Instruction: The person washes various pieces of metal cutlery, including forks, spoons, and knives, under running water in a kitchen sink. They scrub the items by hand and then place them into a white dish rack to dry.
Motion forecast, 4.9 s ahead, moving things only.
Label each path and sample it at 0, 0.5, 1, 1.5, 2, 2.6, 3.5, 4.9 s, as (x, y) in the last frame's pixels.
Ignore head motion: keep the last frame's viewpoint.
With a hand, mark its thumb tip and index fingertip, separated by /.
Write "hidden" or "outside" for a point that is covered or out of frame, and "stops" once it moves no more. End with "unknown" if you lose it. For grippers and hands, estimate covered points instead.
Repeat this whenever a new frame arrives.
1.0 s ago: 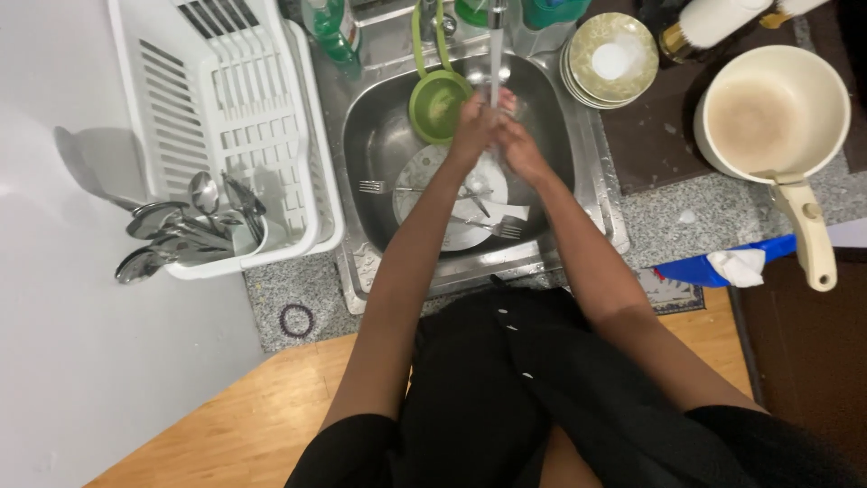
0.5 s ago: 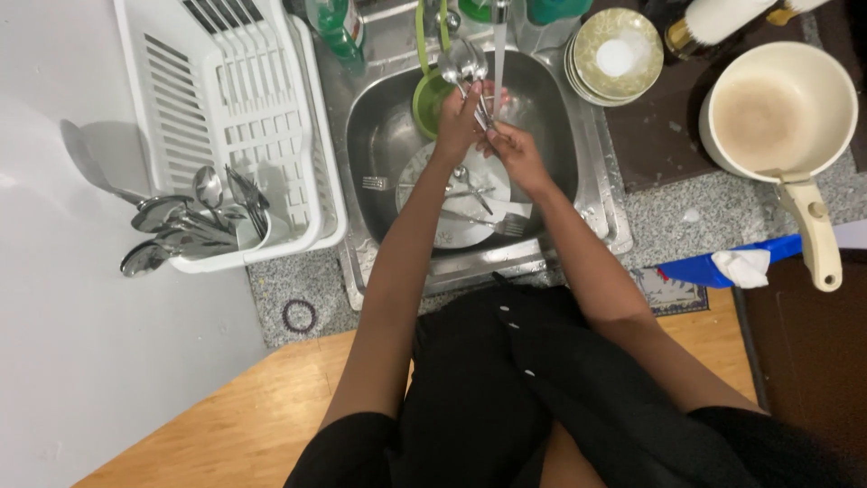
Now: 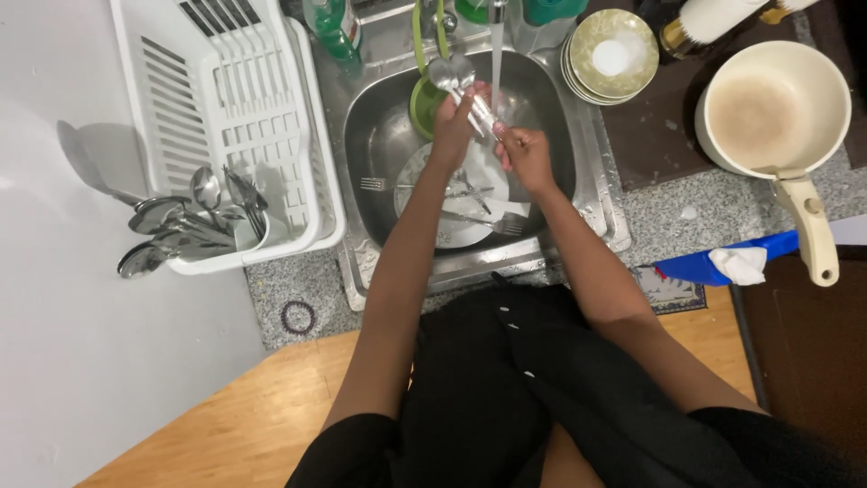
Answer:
bunch of metal spoons: (470, 100) (489, 123) (476, 131) (485, 129) (482, 129) (478, 127) (486, 145) (486, 140)
left hand: (475, 87)/(484, 84) (493, 112)/(507, 130) (483, 126)/(496, 133) (480, 122)/(490, 141) (482, 125)/(486, 122) (478, 124)/(481, 131) (489, 130)/(490, 146) (494, 133)/(503, 154)
right hand: (494, 126)/(495, 155) (504, 86)/(500, 112) (491, 100)/(495, 92) (485, 113)/(486, 81) (493, 116)/(498, 85) (480, 109)/(480, 101) (480, 104)/(473, 106) (487, 118)/(485, 111)

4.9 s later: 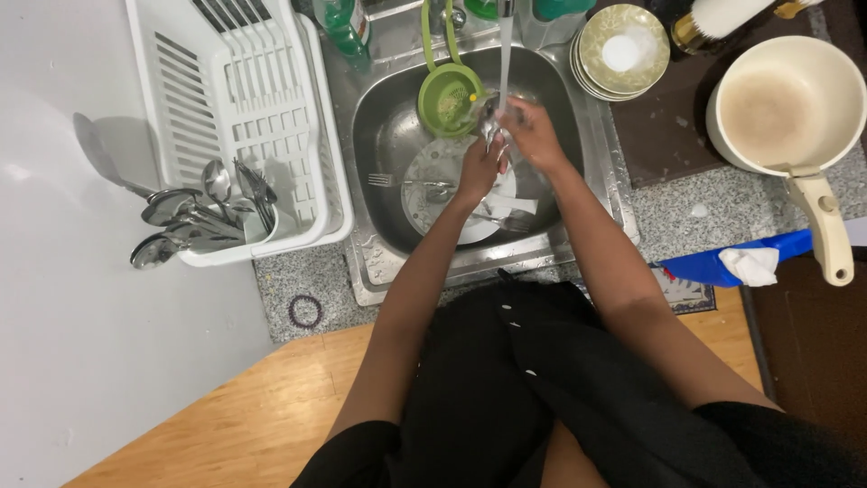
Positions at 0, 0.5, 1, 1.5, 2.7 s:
right hand: (491, 117)/(489, 110) (505, 105)/(506, 125) (496, 112)/(504, 110) (486, 117)/(486, 110) (504, 97)/(495, 79)

